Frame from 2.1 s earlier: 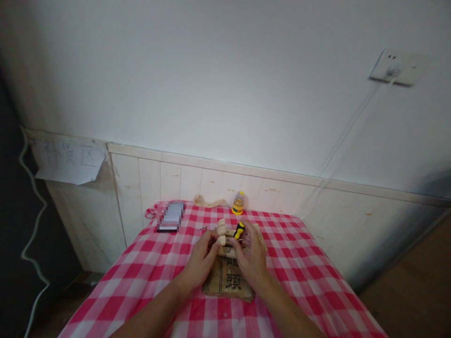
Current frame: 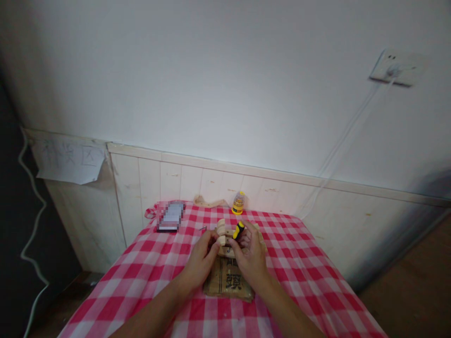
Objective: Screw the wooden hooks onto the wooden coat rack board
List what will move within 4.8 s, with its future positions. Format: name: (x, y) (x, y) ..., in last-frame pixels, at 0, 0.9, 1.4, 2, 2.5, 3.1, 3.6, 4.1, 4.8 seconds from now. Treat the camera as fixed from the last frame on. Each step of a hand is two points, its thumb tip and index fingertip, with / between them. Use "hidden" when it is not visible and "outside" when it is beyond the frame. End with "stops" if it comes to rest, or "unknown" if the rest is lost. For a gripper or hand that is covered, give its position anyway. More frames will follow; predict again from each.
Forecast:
yellow and black screwdriver: (238, 231) (239, 231) (240, 230) (240, 231) (240, 231) (239, 231) (242, 232) (254, 224) (252, 231)
right hand: (233, 238)/(239, 219) (237, 237)/(242, 220) (235, 236)/(242, 221) (235, 236)/(242, 221) (236, 236)/(242, 221) (235, 236)/(239, 220) (237, 236)/(243, 220) (250, 229)/(253, 212) (247, 235)/(253, 218)

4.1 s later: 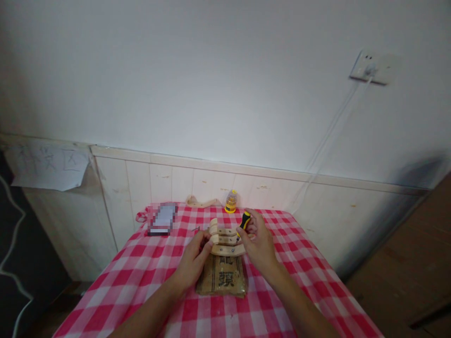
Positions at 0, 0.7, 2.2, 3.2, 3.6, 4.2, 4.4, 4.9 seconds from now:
yellow and black screwdriver: (245, 222) (244, 228) stops
right hand: (241, 227)/(244, 210) (238, 233)/(244, 216) stops

